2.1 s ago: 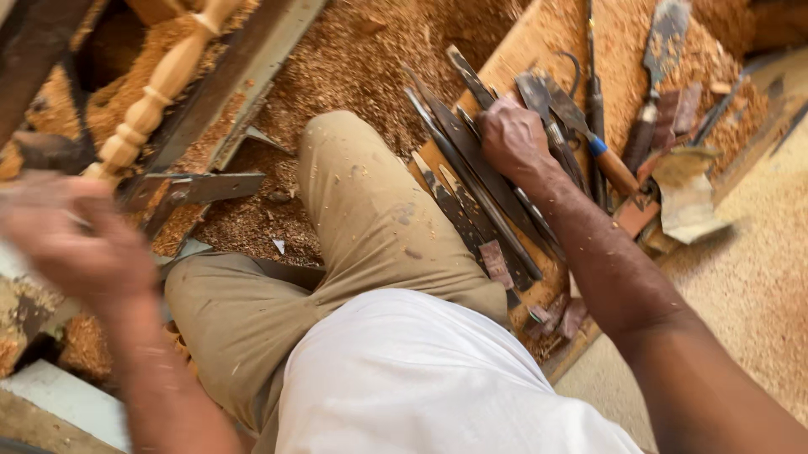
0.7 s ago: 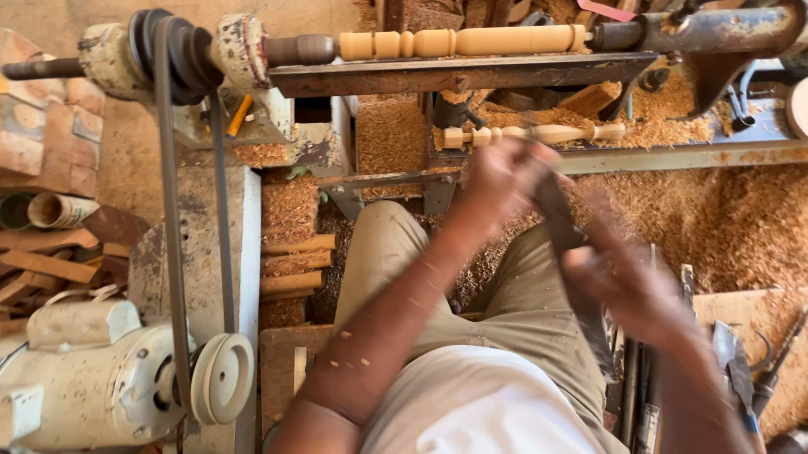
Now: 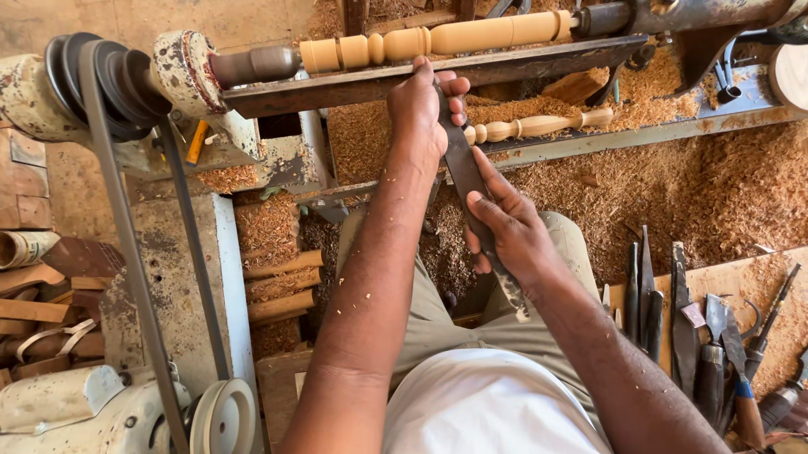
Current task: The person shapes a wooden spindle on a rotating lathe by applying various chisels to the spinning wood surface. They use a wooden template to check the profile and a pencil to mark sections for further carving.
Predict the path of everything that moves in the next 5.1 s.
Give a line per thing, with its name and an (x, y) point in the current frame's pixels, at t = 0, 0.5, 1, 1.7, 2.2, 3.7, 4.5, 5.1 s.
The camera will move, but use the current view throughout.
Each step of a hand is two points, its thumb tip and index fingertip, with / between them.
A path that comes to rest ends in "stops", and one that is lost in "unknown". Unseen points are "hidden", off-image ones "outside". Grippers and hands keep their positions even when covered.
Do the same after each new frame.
long flat dark steel chisel: (475, 195) (447, 195) (493, 188) (431, 204) (438, 198) (437, 207) (427, 206) (452, 202)
left hand: (421, 59)/(449, 75) (443, 52)/(464, 76) (425, 56)/(457, 76) (440, 65)/(457, 87) (446, 61)/(463, 84) (442, 64)/(456, 86) (444, 67)/(459, 94) (439, 63)/(457, 82)
right hand: (471, 195)/(471, 149) (442, 200)/(463, 153) (495, 189)/(492, 145) (426, 208)/(450, 167) (432, 203)/(457, 159) (432, 206)/(456, 163) (418, 208)/(447, 166) (444, 201)/(464, 156)

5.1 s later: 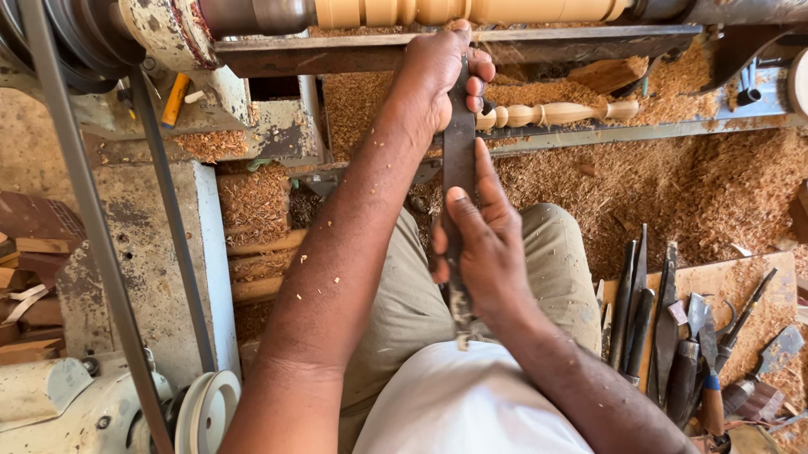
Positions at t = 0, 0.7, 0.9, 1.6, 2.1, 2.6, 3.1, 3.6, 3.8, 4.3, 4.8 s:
long flat dark steel chisel: (460, 192) (516, 169) (504, 177) (472, 175) (483, 179) (445, 187) (469, 196) (527, 173) (485, 187) (535, 166) (491, 180)
left hand: (462, 26)/(480, 52) (430, 19)/(469, 45) (431, 17)/(458, 45) (451, 25)/(474, 49) (440, 23)/(468, 48) (451, 30)/(458, 38) (455, 36)/(472, 60) (443, 31)/(470, 50) (461, 31)/(484, 53) (453, 30)/(475, 41) (441, 38)/(469, 58)
right hand: (457, 196)/(482, 144) (525, 177)/(511, 123) (512, 183)/(508, 129) (481, 196)/(494, 142) (487, 189)/(495, 135) (449, 198)/(469, 147) (472, 206)/(489, 151) (531, 178)/(520, 121) (495, 199)/(508, 141) (553, 180)/(537, 124) (505, 195)/(506, 140)

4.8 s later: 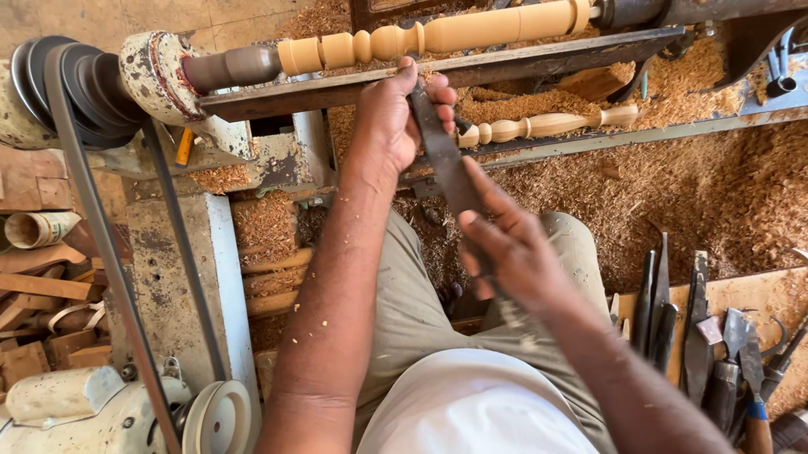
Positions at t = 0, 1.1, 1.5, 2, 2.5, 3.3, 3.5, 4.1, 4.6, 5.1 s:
long flat dark steel chisel: (463, 199) (457, 205) (511, 177) (458, 201) (440, 204) (563, 239) (641, 297) (790, 436) (790, 436) hidden
wooden-handled chisel with blue band: (755, 404) (755, 404) (755, 404) (755, 404) (755, 404) (755, 404) (755, 404) (755, 404) (732, 385) (625, 307)
left hand: (408, 65)/(439, 80) (402, 67)/(435, 85) (399, 54)/(429, 63) (409, 56)/(438, 74) (409, 61)/(436, 79) (391, 60)/(391, 66) (405, 40)/(403, 32) unknown
right hand: (466, 216)/(470, 160) (462, 222)/(467, 165) (513, 181)/(490, 127) (458, 221)/(466, 158) (447, 224)/(459, 168) (542, 263)/(537, 200) (605, 305)/(616, 250) (676, 390)/(684, 386) (693, 374)/(697, 375) (723, 340)/(744, 322)

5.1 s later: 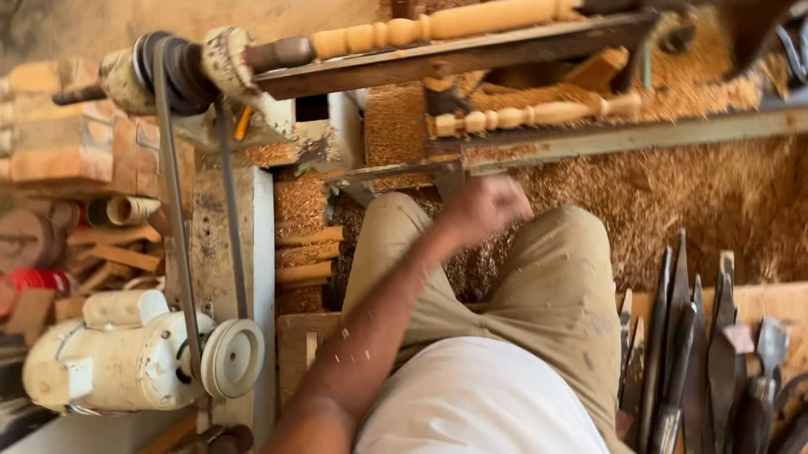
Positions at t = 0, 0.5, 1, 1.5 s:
wooden-handled chisel with blue band: (612, 264) (433, 155) (412, 124) (427, 102)
left hand: (518, 198)/(521, 204) (414, 110)/(420, 122) (373, 86)/(381, 96) (378, 81)/(391, 90)
right hand: (734, 303)/(753, 283) (442, 172)/(445, 123) (416, 123)/(406, 95) (435, 95)/(412, 79)

